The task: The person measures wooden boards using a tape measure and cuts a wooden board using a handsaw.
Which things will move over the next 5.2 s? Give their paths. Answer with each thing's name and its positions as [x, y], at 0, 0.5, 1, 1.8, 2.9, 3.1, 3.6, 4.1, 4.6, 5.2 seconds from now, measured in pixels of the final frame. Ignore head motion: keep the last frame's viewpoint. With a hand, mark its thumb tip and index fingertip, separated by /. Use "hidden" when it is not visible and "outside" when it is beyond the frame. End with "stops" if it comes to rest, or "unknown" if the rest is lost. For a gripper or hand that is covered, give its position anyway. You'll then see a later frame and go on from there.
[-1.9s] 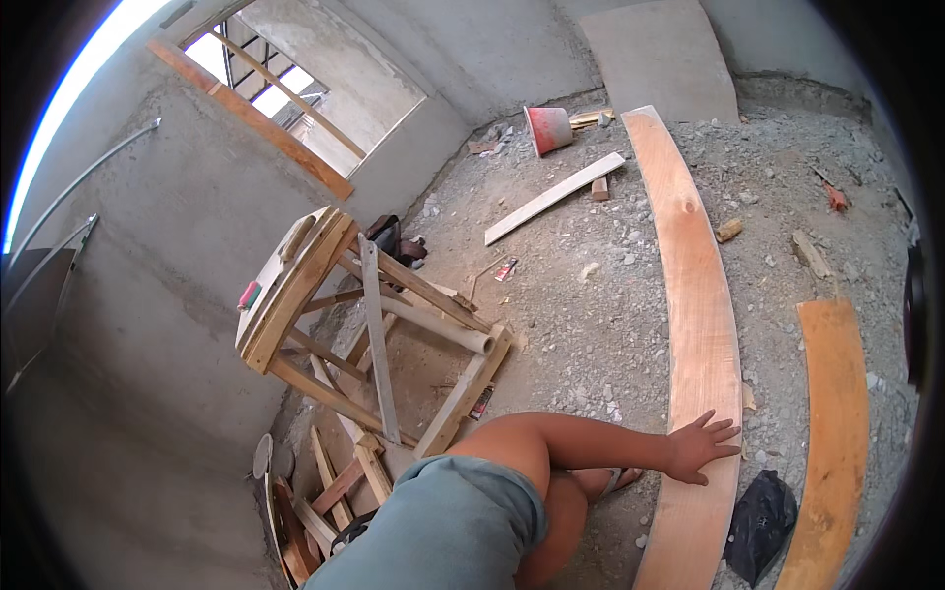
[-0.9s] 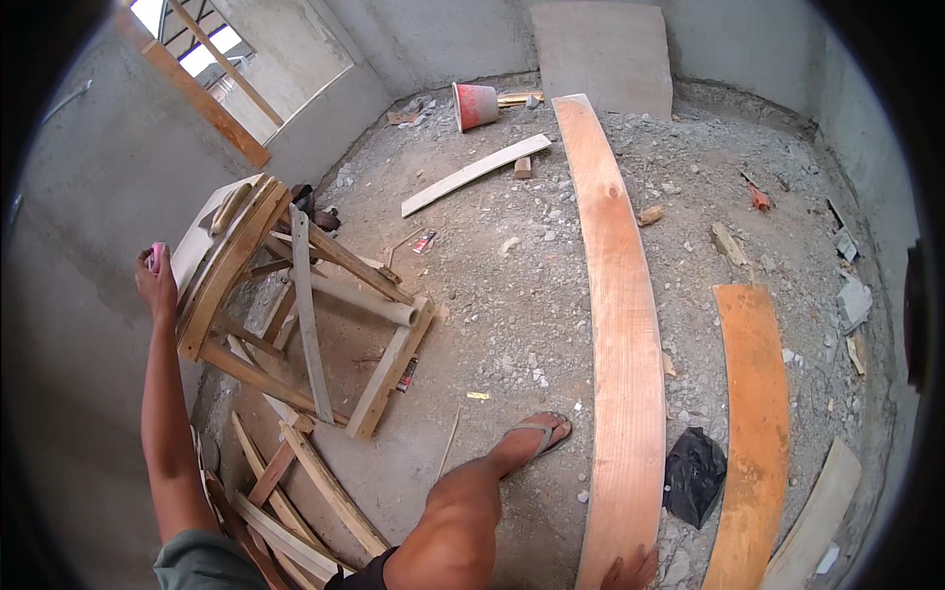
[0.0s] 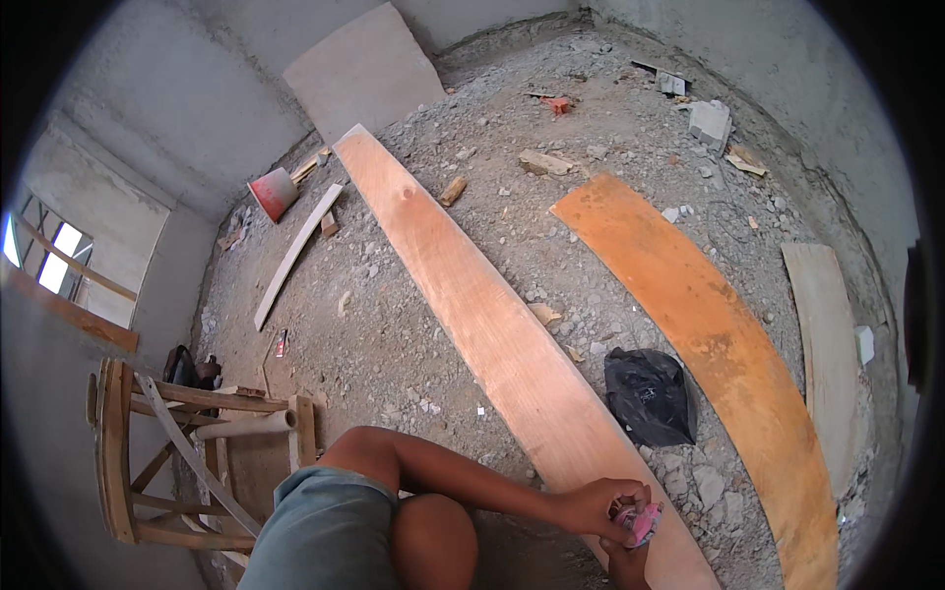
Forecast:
pink and teal tape measure: [639, 522] [632, 520] outside [651, 575] [652, 583] [644, 580] [654, 563] outside outside outside
left hand: [628, 542]/[645, 513] [619, 518]/[629, 504] [437, 220]/[442, 222] [479, 299]/[497, 301] [440, 235]/[447, 233] [440, 235]/[450, 234] [432, 240]/[437, 242] [446, 254]/[442, 244] [493, 275]/[489, 258] [571, 360]/[580, 346]
right hand: [618, 519]/[620, 506] [612, 523]/[653, 476] outside [653, 554]/[645, 560] [661, 566]/[652, 569] [653, 557]/[644, 561] [650, 550]/[650, 553] outside outside outside

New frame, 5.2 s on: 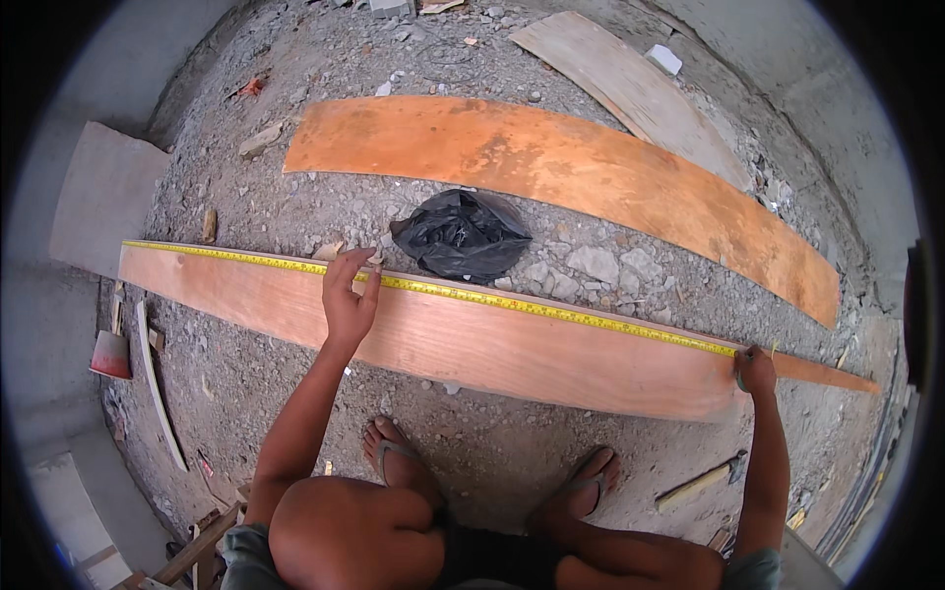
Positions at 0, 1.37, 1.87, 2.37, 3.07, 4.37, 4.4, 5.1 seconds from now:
pink and teal tape measure: [741, 366] hidden [745, 365] [797, 385] hidden hidden hidden hidden
left hand: [374, 268]/[371, 252] [152, 407]/[129, 394] unknown

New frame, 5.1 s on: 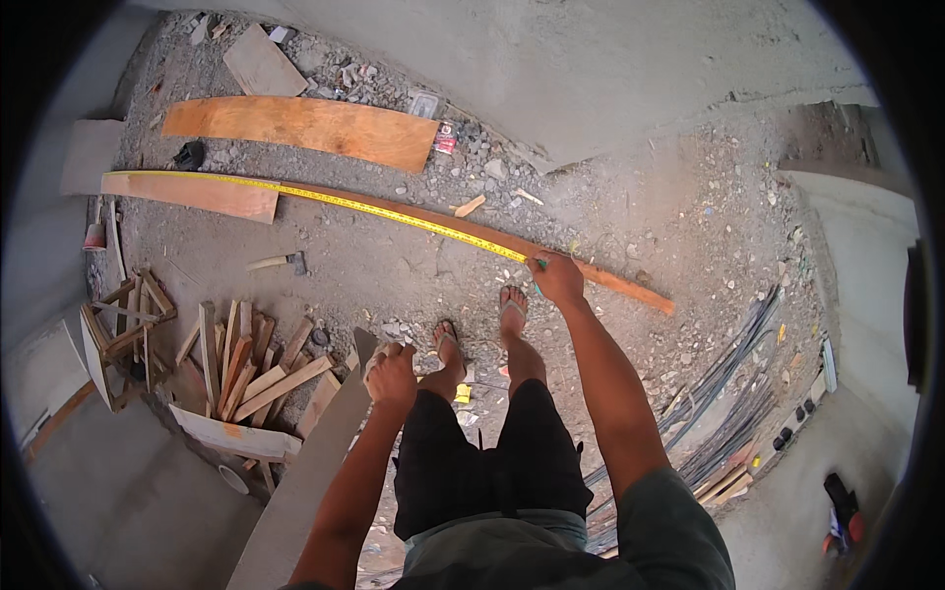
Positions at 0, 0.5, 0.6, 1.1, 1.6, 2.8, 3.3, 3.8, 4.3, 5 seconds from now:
pink and teal tape measure: [539, 265] [590, 281] [594, 276] [604, 277] [627, 285] [615, 280] stops
handsaw with wooden handle: hidden [406, 293] [406, 293] [406, 293] [406, 293] [396, 257] [557, 356] [585, 324] stops
left hand: [405, 364]/[410, 357] [468, 325]/[469, 303] [479, 328]/[481, 306] [528, 316]/[528, 292] [574, 273]/[582, 257] [597, 272]/[595, 265] [599, 271]/[596, 262] [597, 270]/[598, 263] stops
right hand: [528, 262]/[535, 257] [584, 273]/[590, 274] [586, 271]/[593, 271] [597, 273]/[609, 276] [619, 282]/[632, 287] [513, 306]/[515, 294] [594, 372]/[601, 370] [589, 360]/[593, 363] [589, 353]/[592, 356] [585, 353]/[588, 357]

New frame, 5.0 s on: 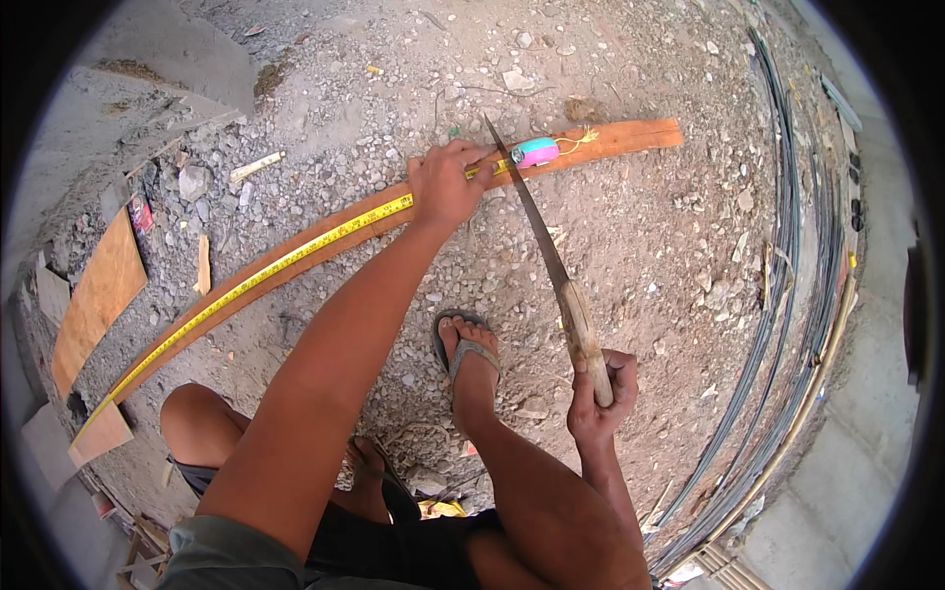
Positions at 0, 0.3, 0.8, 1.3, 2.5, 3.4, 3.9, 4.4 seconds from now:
pink and teal tape measure: [534, 152] [534, 152] [534, 152] [534, 152] [534, 152] [416, 298] [429, 306] [445, 312]
handsaw with wooden handle: [555, 268] [556, 269] [554, 267] [552, 264] [643, 244] stops
left hand: [490, 167]/[490, 152] [491, 166]/[488, 152] [492, 168]/[489, 154] [489, 169]/[491, 154] [513, 179]/[511, 158] [305, 340]/[290, 335] [331, 347]/[317, 341] [353, 354]/[344, 353]

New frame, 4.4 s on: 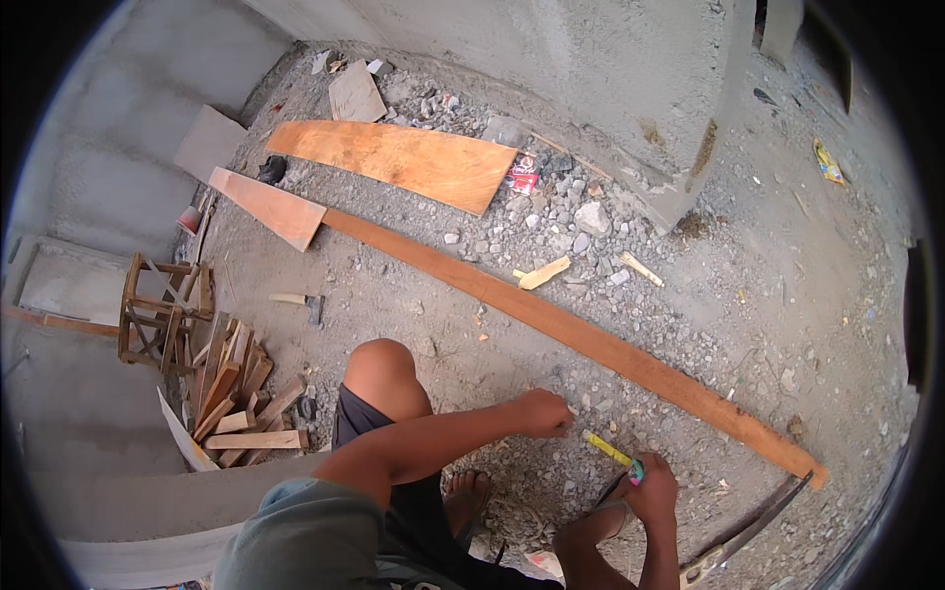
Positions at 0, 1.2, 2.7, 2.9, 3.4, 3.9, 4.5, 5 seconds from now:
pink and teal tape measure: [636, 472] [583, 341] [319, 363] stops
long narrow wooden plank: [532, 308] [532, 308] [532, 308] [532, 308] [532, 308] [532, 308] [611, 357] [609, 358]
pale grey stone: [592, 218] [592, 218] [592, 218] [592, 218] [659, 301] [705, 458] [692, 422] [691, 424]
left hand: [562, 435]/[555, 427] [570, 340]/[564, 324] [536, 264]/[544, 236] [587, 242]/[586, 203] [645, 320]/[657, 276] [675, 421]/[708, 384] [673, 411]/[684, 376] [671, 412]/[682, 377]
right hand: [631, 481]/[639, 461] [629, 468]/[645, 440] outside outside [602, 566]/[623, 550] [687, 475]/[718, 464] [679, 429]/[703, 423] [680, 422]/[704, 417]

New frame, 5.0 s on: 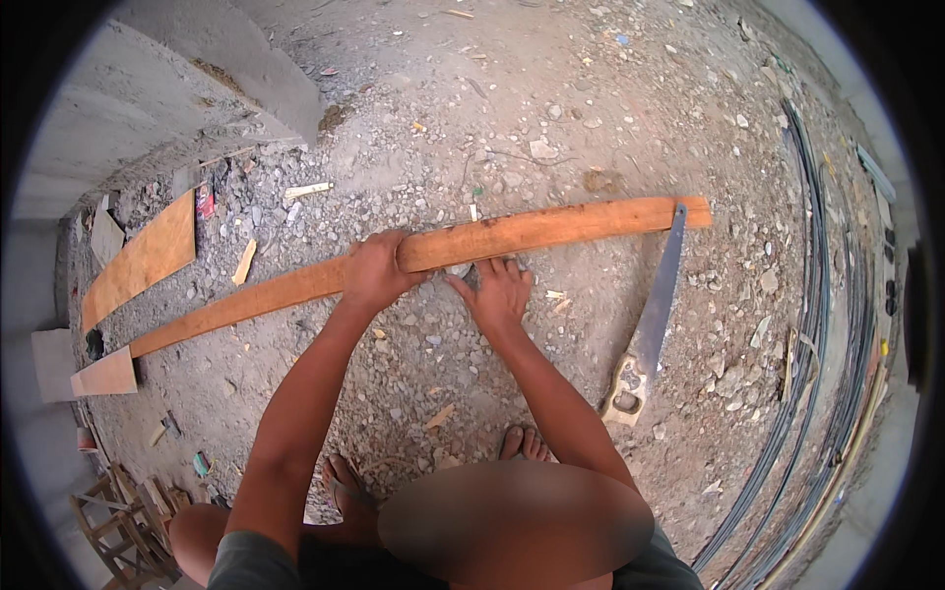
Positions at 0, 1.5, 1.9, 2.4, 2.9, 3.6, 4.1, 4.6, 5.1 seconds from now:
handsaw with wooden handle: [656, 317] [633, 358] [642, 373] [558, 309] [559, 308] [545, 290] [540, 260] stops
long narrow wooden plank: [313, 282] [396, 252] [382, 277] [343, 267] [342, 277] [355, 277] stops
left hand: [424, 277]/[408, 239] [504, 210]/[490, 220] [510, 216]/[497, 226] [492, 205]/[479, 222] [502, 210]/[487, 223] [514, 209]/[489, 226] stops
right hand: [452, 277]/[478, 254] [586, 419]/[599, 423] [571, 477]/[582, 482] [562, 398]/[570, 406] [563, 398]/[570, 407] [549, 370]/[557, 383] [545, 339]/[552, 352] [547, 352]/[553, 364] [548, 349]/[554, 359]

